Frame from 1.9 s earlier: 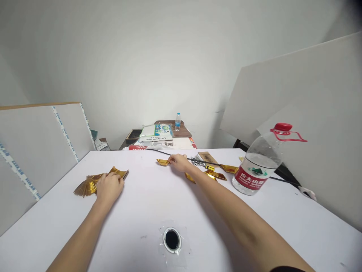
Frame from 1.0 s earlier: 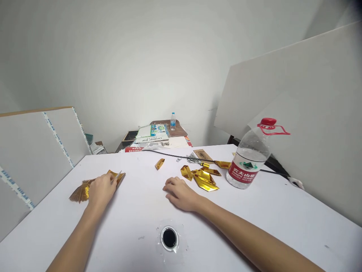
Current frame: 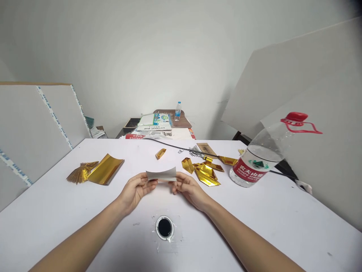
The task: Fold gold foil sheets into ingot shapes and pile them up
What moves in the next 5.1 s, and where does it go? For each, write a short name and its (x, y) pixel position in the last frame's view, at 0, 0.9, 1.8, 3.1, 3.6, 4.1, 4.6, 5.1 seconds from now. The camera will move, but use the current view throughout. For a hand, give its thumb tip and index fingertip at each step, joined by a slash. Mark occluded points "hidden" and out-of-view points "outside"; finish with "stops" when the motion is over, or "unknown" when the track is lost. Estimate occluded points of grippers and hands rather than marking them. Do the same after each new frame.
gold foil sheet with pale backing: (161, 176) (162, 180) (162, 180) (162, 185) (160, 185) (162, 186) stops
left hand: (150, 182)/(151, 175) (152, 178)/(150, 181) (152, 175)/(150, 183) (148, 187)/(156, 194) (149, 193)/(159, 195) (150, 195)/(153, 194) (151, 181)/(155, 175) (157, 193)/(160, 195)
right hand: (174, 186)/(166, 177) (172, 178)/(175, 183) (173, 177)/(175, 184) (175, 186)/(163, 187) (169, 198)/(159, 197) (172, 198)/(176, 196) (172, 182)/(168, 183) (168, 191)/(164, 189)

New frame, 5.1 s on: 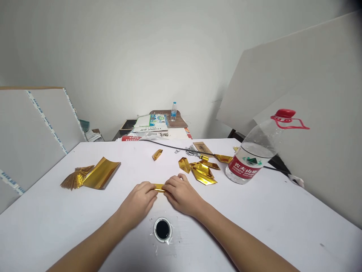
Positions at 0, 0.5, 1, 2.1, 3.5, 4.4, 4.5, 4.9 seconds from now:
left hand: (154, 195)/(157, 197) (154, 199)/(161, 194) (154, 199)/(160, 194) (147, 193)/(148, 195) (150, 190)/(148, 193) (151, 188)/(155, 189) (151, 191)/(159, 193) (146, 197)/(158, 198)

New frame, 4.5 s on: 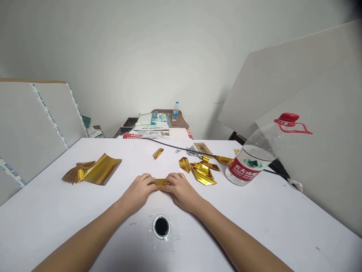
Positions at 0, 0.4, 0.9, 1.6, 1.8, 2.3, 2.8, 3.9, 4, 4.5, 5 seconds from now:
gold foil sheet with pale backing: (160, 183) (160, 184) (160, 184) (160, 192) (161, 193) (161, 193) (160, 196) (164, 194) (164, 191) (159, 187) (160, 188)
left hand: (152, 188)/(159, 191) (147, 194)/(158, 195) (148, 191)/(148, 194) (143, 199)/(155, 198) (145, 198)/(154, 200) (152, 196)/(155, 200) (152, 201)/(157, 197) (150, 195)/(161, 196) (149, 197)/(160, 196) (153, 197)/(161, 198) (157, 194)/(159, 195)
right hand: (167, 188)/(157, 188) (168, 192)/(160, 193) (169, 191)/(170, 192) (170, 206)/(167, 198) (167, 192)/(172, 195) (169, 188)/(165, 189) (164, 202)/(160, 197) (174, 187)/(169, 188) (174, 184)/(169, 182) (162, 209)/(161, 193) (163, 195)/(164, 196)

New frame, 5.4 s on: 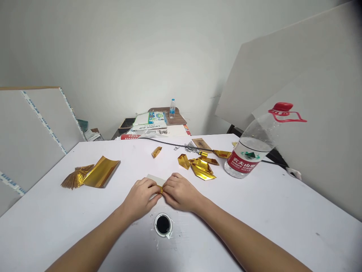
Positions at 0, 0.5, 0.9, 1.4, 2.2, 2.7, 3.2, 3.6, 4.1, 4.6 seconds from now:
left hand: (158, 195)/(159, 195) (158, 193)/(158, 195) (155, 193)/(155, 196) (154, 192)/(153, 197) (154, 193)/(152, 197) (153, 193)/(153, 198) (153, 194)/(152, 197) (152, 194)/(157, 189) (151, 194)/(156, 190) (151, 195)/(158, 194)
right hand: (163, 193)/(166, 195) (161, 192)/(165, 195) (163, 195)/(163, 196) (162, 191)/(164, 195) (162, 191)/(166, 195) (163, 194)/(158, 196) (164, 202)/(159, 201) (164, 201)/(158, 200) (164, 198)/(159, 199) (165, 198)/(160, 199)

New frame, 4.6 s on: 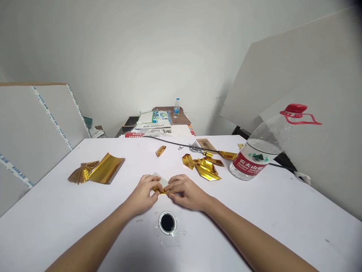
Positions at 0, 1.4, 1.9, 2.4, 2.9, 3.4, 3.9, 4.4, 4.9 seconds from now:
left hand: (156, 192)/(163, 192) (152, 196)/(163, 190) (159, 199)/(168, 191) (161, 201)/(163, 200) (162, 201)/(164, 194) (161, 196)/(162, 199) (159, 192)/(160, 196) (157, 190)/(156, 195) (158, 189)/(153, 196)
right hand: (170, 195)/(164, 197) (173, 184)/(166, 172) (164, 197)/(162, 175) (170, 195)/(163, 179) (168, 192)/(168, 191) (172, 185)/(164, 179) (169, 189)/(166, 188) (169, 190)/(162, 188) (168, 193)/(159, 192)

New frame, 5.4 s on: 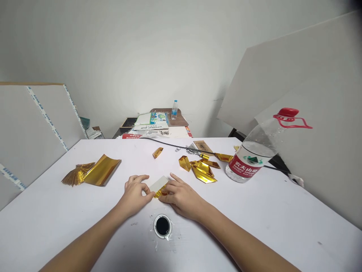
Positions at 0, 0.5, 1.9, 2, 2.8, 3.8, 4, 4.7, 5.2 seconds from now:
left hand: (153, 193)/(148, 199) (155, 200)/(158, 202) (155, 195)/(158, 197) (154, 196)/(158, 195) (150, 195)/(160, 196) (158, 200)/(161, 189) (158, 198)/(157, 193) (162, 208)/(166, 188) (162, 207)/(167, 189)
right hand: (167, 199)/(158, 201) (167, 201)/(159, 202) (171, 205)/(160, 200) (171, 205)/(160, 201) (170, 206)/(161, 203) (168, 192)/(167, 189) (168, 192)/(163, 191) (169, 189)/(165, 188) (171, 189)/(162, 187)

